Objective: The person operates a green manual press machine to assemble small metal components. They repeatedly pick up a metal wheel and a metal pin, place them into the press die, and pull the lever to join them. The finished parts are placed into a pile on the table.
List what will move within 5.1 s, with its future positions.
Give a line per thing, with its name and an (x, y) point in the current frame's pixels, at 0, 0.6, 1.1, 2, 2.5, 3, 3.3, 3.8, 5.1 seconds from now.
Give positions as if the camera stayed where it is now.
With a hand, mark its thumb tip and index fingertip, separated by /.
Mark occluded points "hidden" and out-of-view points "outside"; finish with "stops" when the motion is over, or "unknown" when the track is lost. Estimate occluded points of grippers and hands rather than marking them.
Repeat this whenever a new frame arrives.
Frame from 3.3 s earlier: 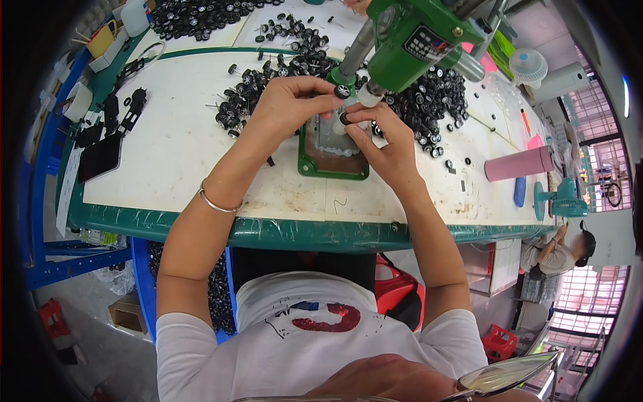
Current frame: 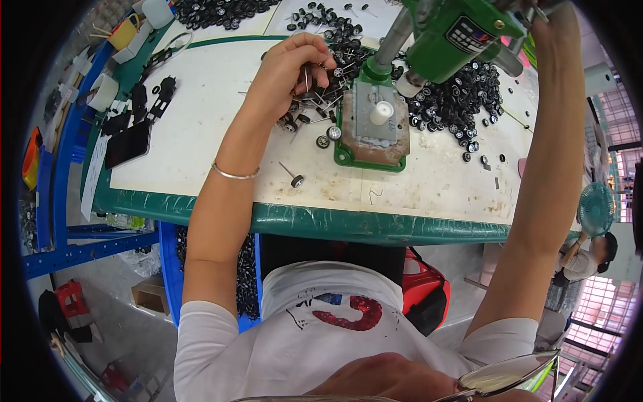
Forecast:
black wheel with metal pin: (307, 76) (317, 146) (158, 236) hidden hidden hidden hidden hidden hidden
black wheel with metal pin: (297, 181) (287, 172) (278, 164) hidden hidden hidden hidden hidden hidden
black wheel with metal pin: hidden hidden hidden (320, 142) (350, 98) (345, 100) (339, 92) (334, 88) (351, 78)
small black wheel: hidden hidden hidden (458, 152) (388, 109) stops
left hand: (320, 55)/(328, 54) (316, 158)/(315, 145) (178, 253)/(178, 239) (317, 150)/(317, 142) (352, 112)/(355, 92) (342, 112)/(347, 97) (337, 100)/(343, 94) (333, 98)/(337, 91) (348, 88)/(350, 81)

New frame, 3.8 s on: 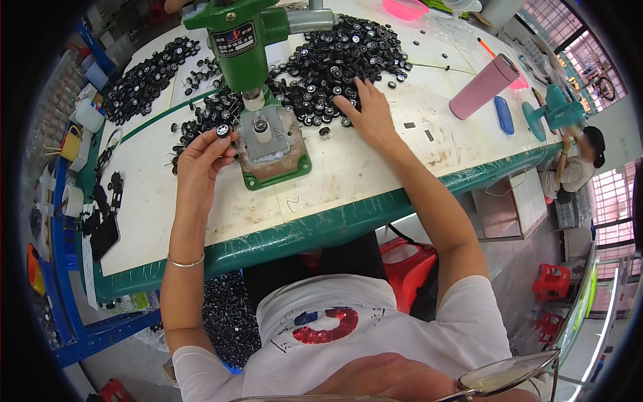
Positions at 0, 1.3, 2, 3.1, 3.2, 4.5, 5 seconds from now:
metal press lever handle: (316, 4) (316, 4) (316, 4) (173, 30) (167, 29) hidden outside
black wheel with metal pin: (222, 131) (231, 116) hidden hidden hidden hidden hidden
black wheel with metal pin: hidden hidden hidden hidden hidden (220, 158) (245, 105)
small black wheel: hidden hidden hidden hidden hidden (323, 140) (279, 112)
left hand: (224, 139)/(227, 132) (231, 125)/(234, 118) (268, 115)/(270, 109) (267, 123)/(268, 115) (267, 123)/(268, 115) (224, 158)/(223, 153) (243, 116)/(245, 110)
right hand: (336, 103)/(361, 79) (380, 116)/(399, 98) (387, 15)/(368, 10) unknown

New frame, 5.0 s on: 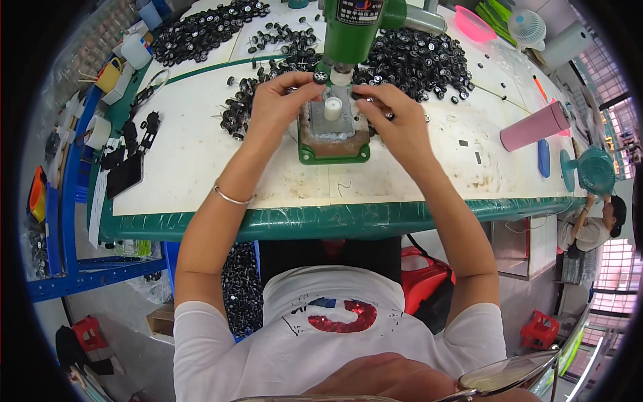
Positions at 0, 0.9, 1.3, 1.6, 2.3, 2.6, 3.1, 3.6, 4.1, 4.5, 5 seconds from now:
metal press lever handle: (431, 5) (431, 5) outside outside outside outside outside outside outside stops
black wheel with metal pin: (320, 77) (349, 88) hidden hidden hidden hidden (274, 97) hidden hidden hidden hidden
small black wheel: (358, 95) (336, 106) (336, 106) (336, 106) (336, 106) (336, 106) hidden hidden hidden hidden hidden
black wheel with metal pin: hidden hidden hidden hidden hidden hidden hidden hidden (282, 115) (290, 103) (320, 82)
small black wheel: hidden hidden hidden hidden hidden hidden hidden (403, 134) (398, 115) (327, 104) (333, 103)
left hand: (317, 87)/(318, 83) (342, 97)/(344, 92) (345, 94)/(349, 89) (343, 95)/(346, 90) (342, 99)/(342, 79) (337, 95)/(338, 75) (287, 73)/(289, 76) (287, 121)/(274, 117) (282, 121)/(280, 112) (290, 113)/(286, 104) (324, 90)/(318, 80)
right hand: (361, 108)/(358, 97) (401, 60)/(398, 46) unknown

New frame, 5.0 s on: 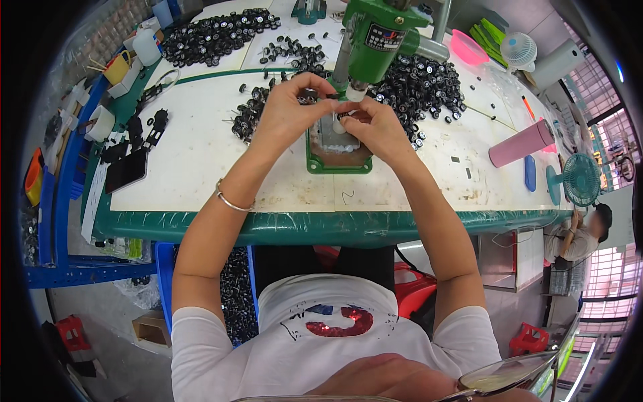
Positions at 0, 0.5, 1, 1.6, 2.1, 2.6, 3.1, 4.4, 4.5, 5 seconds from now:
metal press lever handle: (442, 20) (442, 20) (439, 17) (442, 24) (442, 30) (446, 29) (451, 39) hidden hidden (441, 25)
black wheel with metal pin: (331, 96) (320, 97) (319, 99) (319, 101) (318, 102) (318, 101) (316, 104) (283, 131) (283, 131) hidden
small black wheel: hidden hidden hidden hidden hidden hidden hidden hidden (401, 150) (381, 119)
left hand: (334, 104)/(328, 95) (353, 106)/(344, 83) (353, 107)/(345, 83) (351, 111)/(343, 94) (350, 112)/(340, 96) (349, 111)/(337, 97) (350, 115)/(346, 96) (282, 140)/(267, 139) (281, 136)/(269, 135) (307, 114)/(303, 108)
right hand: (342, 123)/(341, 113) (369, 118)/(375, 92) outside outside outside outside (531, 21)/(518, 38) (402, 151)/(404, 146) (398, 155)/(401, 148) (376, 131)/(375, 114)

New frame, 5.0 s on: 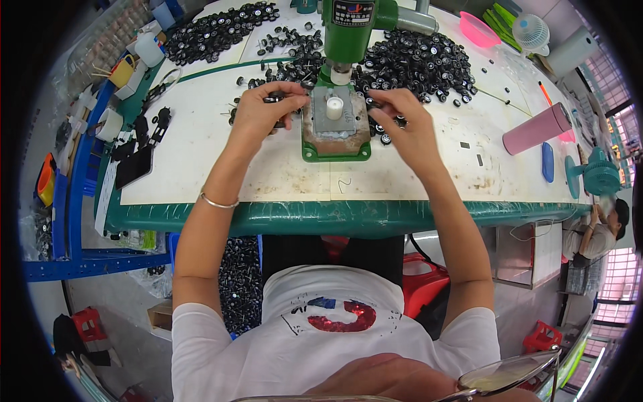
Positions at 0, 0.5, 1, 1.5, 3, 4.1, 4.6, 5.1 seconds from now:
metal press lever handle: (423, 6) (423, 6) (423, 6) (423, 6) (448, 10) outside stops
black wheel with metal pin: (304, 93) (312, 87) (320, 89) (344, 87) hidden (271, 74) (269, 132) hidden
small black wheel: (372, 102) (344, 102) (332, 103) (332, 103) (332, 103) hidden hidden hidden
small black wheel: hidden hidden hidden hidden hidden hidden (394, 134) (379, 123)
left hand: (300, 102)/(297, 97) (311, 97)/(310, 95) (319, 99)/(315, 94) (345, 94)/(342, 91) (339, 102)/(339, 98) (290, 74)/(294, 74) (268, 140)/(263, 134) (288, 127)/(287, 116)
right hand: (372, 116)/(371, 98) (349, 113)/(345, 99) (335, 114)/(334, 99) (404, 63)/(402, 50) unknown

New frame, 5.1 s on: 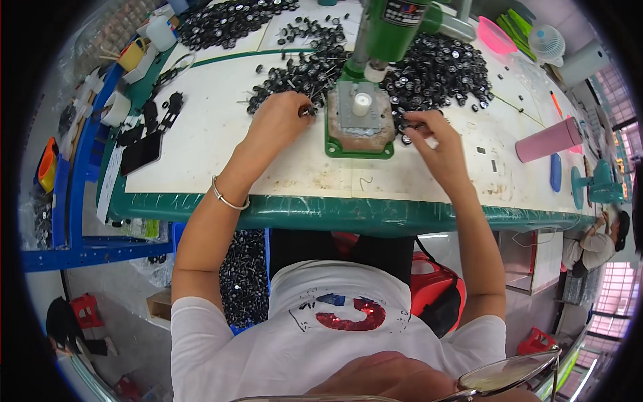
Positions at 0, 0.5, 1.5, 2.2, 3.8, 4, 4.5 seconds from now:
black wheel with metal pin: (306, 111) (320, 95) (320, 84) (358, 75) (359, 84) (357, 83) (341, 73)
small black wheel: (410, 124) (365, 99) (411, 101) (363, 99) (363, 99) (363, 99) (346, 100)
left hand: (308, 119)/(307, 108) (313, 105)/(310, 96) (297, 62)/(310, 69) (360, 88)/(356, 83) (368, 100)/(364, 94) (369, 99)/(367, 89) (358, 87)/(354, 82)
right hand: (409, 133)/(409, 118) (363, 110)/(363, 98) (410, 118)/(406, 106) (486, 10)/(466, 5) unknown

